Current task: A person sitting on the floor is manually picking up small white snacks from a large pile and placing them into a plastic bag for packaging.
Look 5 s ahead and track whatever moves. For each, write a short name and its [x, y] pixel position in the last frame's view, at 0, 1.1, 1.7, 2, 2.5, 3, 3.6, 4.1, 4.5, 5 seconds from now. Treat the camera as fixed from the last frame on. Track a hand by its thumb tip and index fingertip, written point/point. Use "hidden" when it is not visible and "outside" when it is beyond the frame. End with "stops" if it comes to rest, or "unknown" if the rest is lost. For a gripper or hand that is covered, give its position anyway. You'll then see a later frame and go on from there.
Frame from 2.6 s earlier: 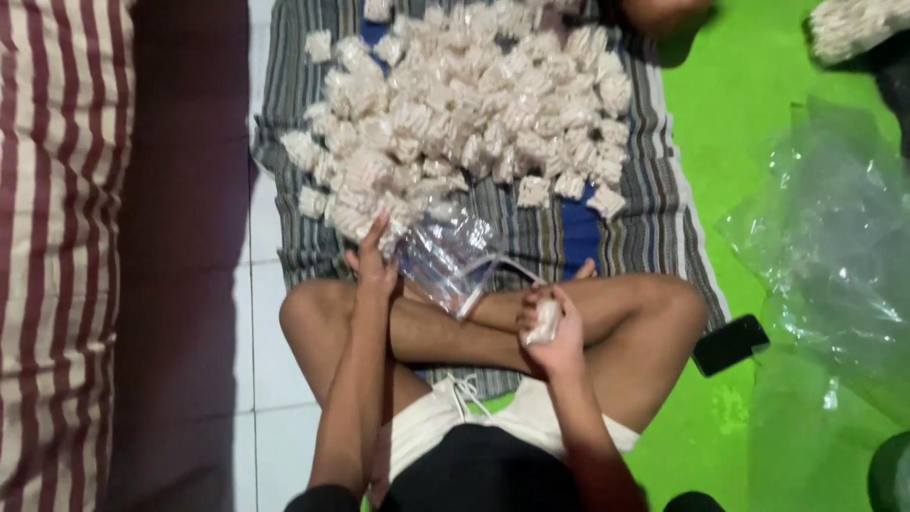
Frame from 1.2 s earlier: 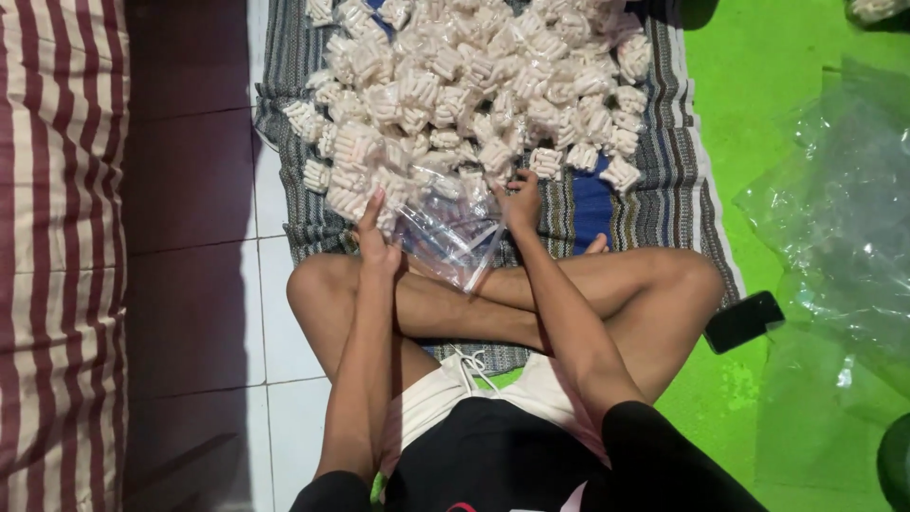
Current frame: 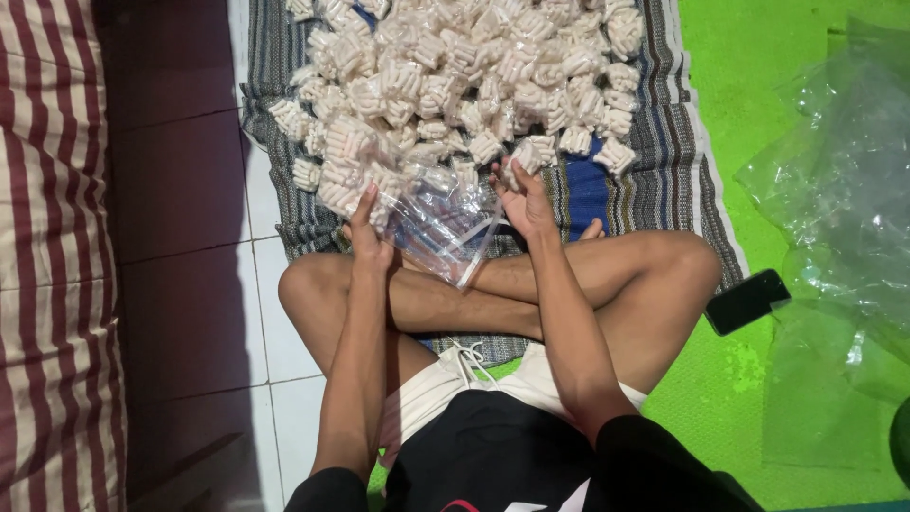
clear plastic bag of snack packets: [402, 203] [425, 221] [454, 247] [448, 244] [460, 255] [463, 264] [433, 223] stops
small packet of white snacks: [520, 165] [524, 172] [544, 181] [571, 196] [563, 203] [555, 223] [546, 235] [510, 252] [517, 274] [509, 266]
left hand: [374, 180]/[359, 202] [399, 202]/[352, 229] [433, 221]/[405, 228] [423, 221]/[342, 233] [449, 226]/[442, 225] [455, 241]/[406, 199] [503, 249]/[503, 240] [492, 245]/[492, 248] [505, 266]/[503, 238] [494, 266]/[497, 216]
right hand: [515, 159]/[513, 156] [528, 163]/[524, 153] [535, 190]/[541, 161] [549, 212]/[582, 165] [566, 214]/[567, 173] [554, 233]/[563, 191] [555, 247]/[564, 206] [517, 260]/[525, 245] [536, 252]/[538, 253] [515, 259]/[522, 236]

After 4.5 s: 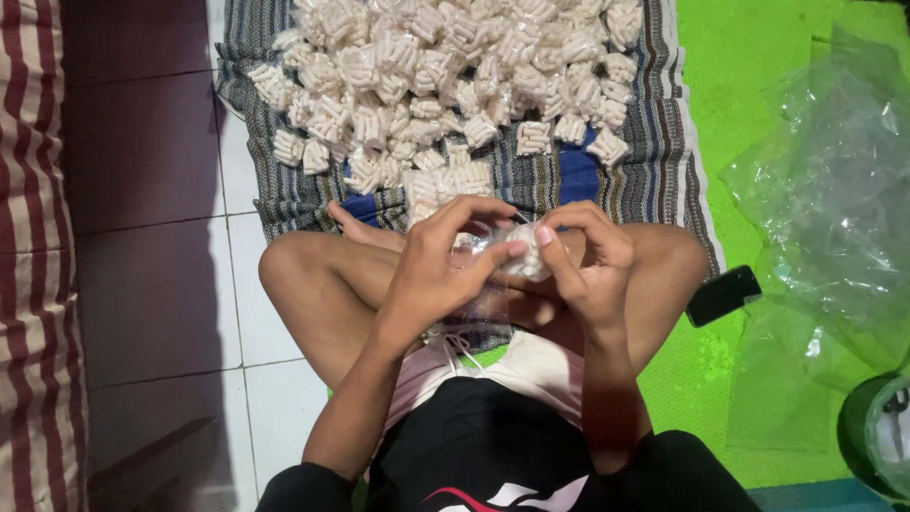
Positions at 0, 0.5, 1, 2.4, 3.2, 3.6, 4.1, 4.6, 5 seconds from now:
clear plastic bag of snack packets: [448, 192] [448, 192] [448, 192] [448, 192] [446, 226] stops
small packet of white snacks: [522, 253] [517, 245] [512, 256] [513, 311] [478, 331] stops
left hand: [515, 244]/[514, 215] [504, 244]/[514, 191] [505, 241]/[517, 195] [419, 212]/[406, 190] [466, 296]/[454, 278] [479, 325]/[467, 311] [483, 323]/[484, 309] stops
right hand: [540, 232]/[541, 233] [519, 238]/[530, 215] [525, 232]/[527, 231] [523, 300]/[527, 287] [480, 356]/[489, 325] [487, 346]/[502, 314] [502, 331]/[501, 321] [503, 332]/[501, 328] [500, 335]/[501, 329]

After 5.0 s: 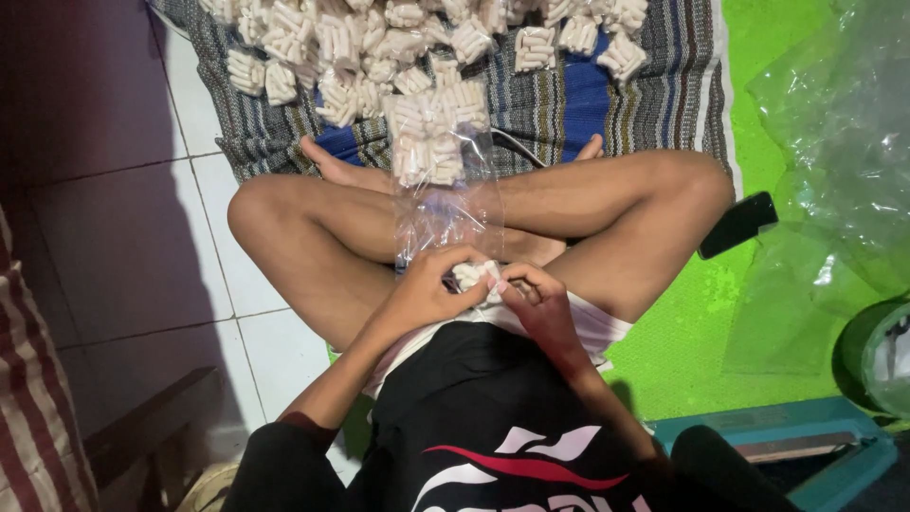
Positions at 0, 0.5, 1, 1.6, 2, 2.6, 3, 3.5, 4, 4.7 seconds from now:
clear plastic bag of snack packets: [444, 171] [444, 171] [444, 171] [444, 171] [442, 164] [462, 138] [464, 129] [478, 114] [470, 110] [471, 119]
small packet of white snacks: [476, 279] [476, 279] [477, 276] [473, 282] [472, 240] [497, 158] [493, 131] [505, 108] [519, 104] [516, 103]
left hand: [488, 285]/[485, 271] [484, 276]/[481, 271] [486, 274]/[483, 266] [453, 269]/[456, 222] [454, 252]/[459, 241] [508, 211]/[510, 202] [467, 138]/[434, 111] [474, 114]/[462, 125] [465, 125]/[452, 106] [469, 139]/[455, 121]
right hand: [499, 288]/[500, 282] [489, 284]/[488, 272] [495, 285]/[495, 280] [478, 304]/[487, 283] [467, 263]/[489, 241] [496, 195]/[496, 163] [510, 152]/[517, 119] [516, 126]/[517, 102] [527, 116]/[546, 98] [526, 126]/[530, 88]

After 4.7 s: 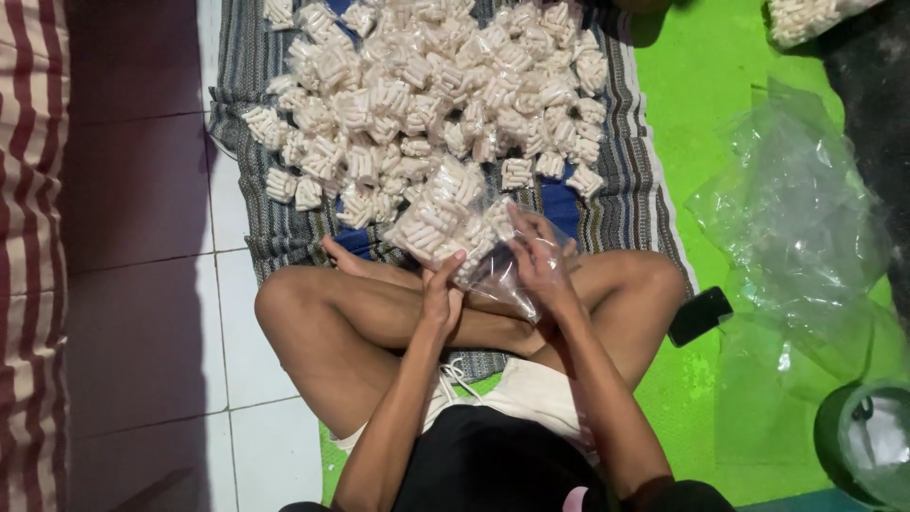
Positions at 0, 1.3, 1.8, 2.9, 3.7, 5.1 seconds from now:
clear plastic bag of snack packets: [466, 235] [484, 377] [488, 398] [498, 401] [490, 393] [487, 389]
small packet of white snacks: [500, 220] [494, 355] [491, 376] [497, 382] [467, 374] [459, 375]
left hand: [464, 249]/[450, 235] [368, 402]/[414, 380] [426, 433]/[440, 378] [453, 427]/[433, 369] [470, 398]/[470, 361] [463, 383]/[465, 347]
right hand: [510, 238]/[510, 209] [510, 366]/[506, 336] [497, 397]/[490, 357] [515, 384]/[500, 357] [482, 388]/[483, 366] [500, 393]/[482, 357]

